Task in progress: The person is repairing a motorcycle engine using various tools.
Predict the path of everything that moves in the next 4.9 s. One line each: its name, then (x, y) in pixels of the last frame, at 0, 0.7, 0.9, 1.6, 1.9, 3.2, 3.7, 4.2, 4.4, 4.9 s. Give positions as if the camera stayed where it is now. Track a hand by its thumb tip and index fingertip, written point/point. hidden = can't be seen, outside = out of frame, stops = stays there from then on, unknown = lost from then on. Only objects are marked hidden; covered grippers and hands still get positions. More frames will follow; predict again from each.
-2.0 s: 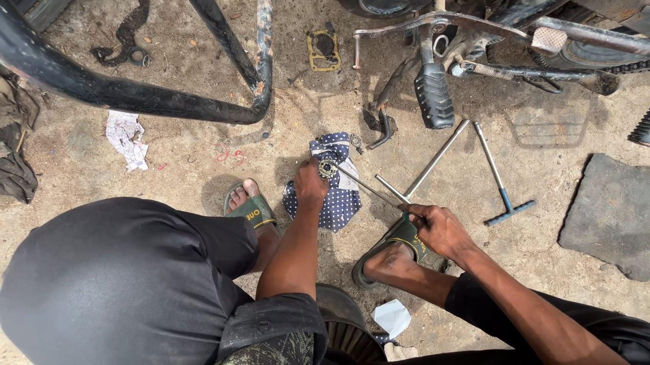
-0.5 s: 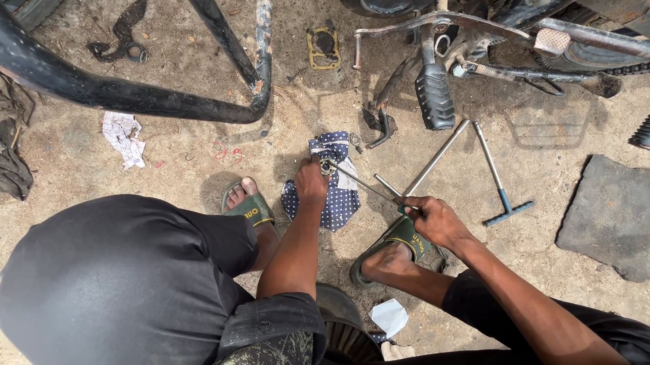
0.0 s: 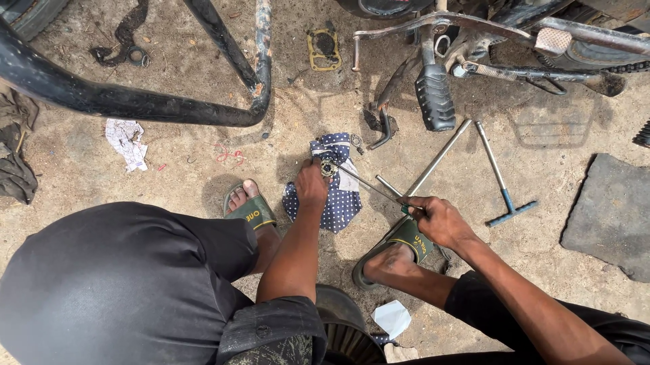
long green-handled screwdriver: (381, 194) (384, 191) (383, 192) (379, 195) (381, 202) (383, 207) (384, 204) (394, 193) (396, 193) (389, 200)
navy polka-dot cloth: (334, 194) (334, 194) (334, 194) (334, 194) (334, 194) (334, 194) (334, 194) (336, 193) (334, 183) (346, 179)
left hand: (326, 180)/(316, 165) (329, 181)/(318, 161) (328, 181)/(317, 160) (327, 181)/(317, 161) (328, 181)/(317, 161) (326, 182)/(316, 163) (325, 181)/(315, 162) (330, 178)/(320, 174) (314, 166)/(314, 171) (351, 191)/(346, 165)
right hand: (411, 213)/(403, 205) (417, 214)/(406, 205) (415, 215)/(405, 202) (409, 216)/(398, 204) (406, 220)/(397, 207) (416, 226)/(413, 219) (421, 223)/(408, 213) (423, 211)/(413, 198) (426, 220)/(414, 201) (414, 240)/(403, 214)

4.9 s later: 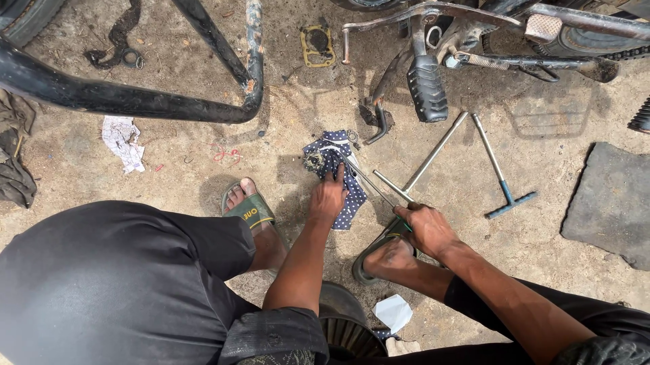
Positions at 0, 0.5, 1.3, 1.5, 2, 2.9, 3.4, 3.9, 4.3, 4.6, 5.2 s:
long green-handled screwdriver: (382, 197) (386, 209) (368, 192) (364, 192) (362, 197) (362, 195) (361, 200) (367, 190) (388, 185) (389, 183) (383, 182)
small greasy metal sprocket: (315, 160) (315, 160) (313, 163) (312, 163) (314, 162) (313, 161) (314, 160) (314, 153) (332, 157) (336, 156) (340, 176)
left hand: (345, 190)/(339, 163) (331, 188)/(332, 160) (314, 180)/(300, 152) (315, 176)/(298, 153) (315, 175)/(301, 154) (311, 175)/(301, 152) (310, 173)/(300, 151) (313, 169)/(304, 148) (330, 172)/(326, 139) (337, 171)/(330, 145) (325, 203)/(335, 178)
right hand: (408, 235)/(396, 210) (429, 243)/(404, 223) (399, 224)/(381, 199) (398, 225)/(382, 202) (392, 225)/(378, 204) (394, 225)/(380, 203) (393, 226)/(377, 207) (403, 217)/(387, 197) (418, 212)/(407, 194) stops

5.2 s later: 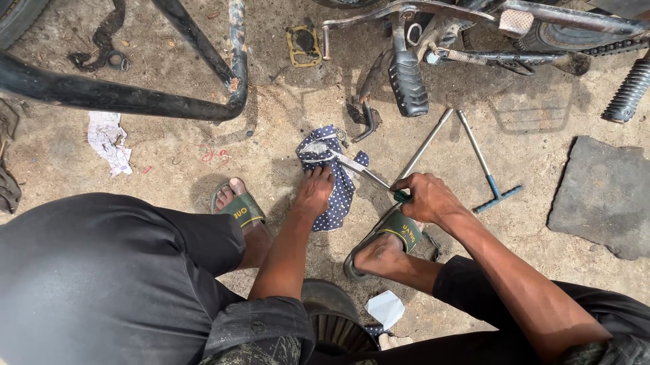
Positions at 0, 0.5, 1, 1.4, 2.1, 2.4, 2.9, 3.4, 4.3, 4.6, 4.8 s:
long green-handled screwdriver: (376, 179) (384, 187) (407, 184) (403, 164) (413, 162) (406, 166) (414, 166) (412, 169) (416, 167) (416, 166) (422, 167)
small greasy metal sprocket: (335, 174) (339, 192) (309, 117) (321, 98) (327, 89) (330, 87) (330, 86) (336, 87) (333, 86) (337, 81) (335, 79)
navy polka-dot cloth: (331, 179) (337, 196) stops
left hand: (320, 201)/(329, 177) (347, 204)/(335, 178) (279, 108)/(300, 115) (302, 91)/(329, 80) (308, 81)/(337, 74) (309, 77)/(337, 72) (311, 77)/(337, 67) (317, 72)/(346, 70) (316, 69)/(341, 65) (317, 65)/(343, 59) (316, 64)/(343, 56)
right hand: (414, 211)/(398, 192) (415, 211)/(401, 191) (450, 228)/(430, 190) (440, 209)/(426, 171) (452, 212)/(430, 170) (448, 216)/(429, 177) (448, 212)/(429, 174) (461, 215)/(433, 182) (454, 208)/(439, 182) (452, 208)/(440, 181) (460, 212)/(446, 180)

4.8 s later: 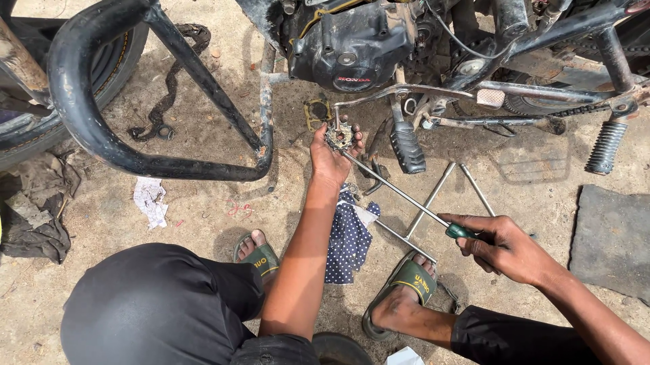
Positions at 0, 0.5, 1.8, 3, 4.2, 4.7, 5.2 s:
long green-handled screwdriver: (417, 206) (412, 203) (403, 200) (396, 199) (513, 180) (487, 136) (464, 142)
small greasy metal sprocket: (340, 136) (352, 140) (334, 142) (328, 144) hidden (401, 222) (401, 222)
left hand: (324, 125)/(346, 118) (338, 128)/(358, 123) (311, 132)/(331, 123) (313, 132)/(330, 124) (356, 199)/(358, 194) (451, 49)/(452, 51) (431, 34)/(438, 41)
right hand: (454, 244)/(440, 217) (444, 235)/(430, 213) (436, 232)/(418, 211) (434, 232)/(412, 204) (553, 222)/(533, 204) (509, 172)/(509, 176) (486, 138)/(474, 147)

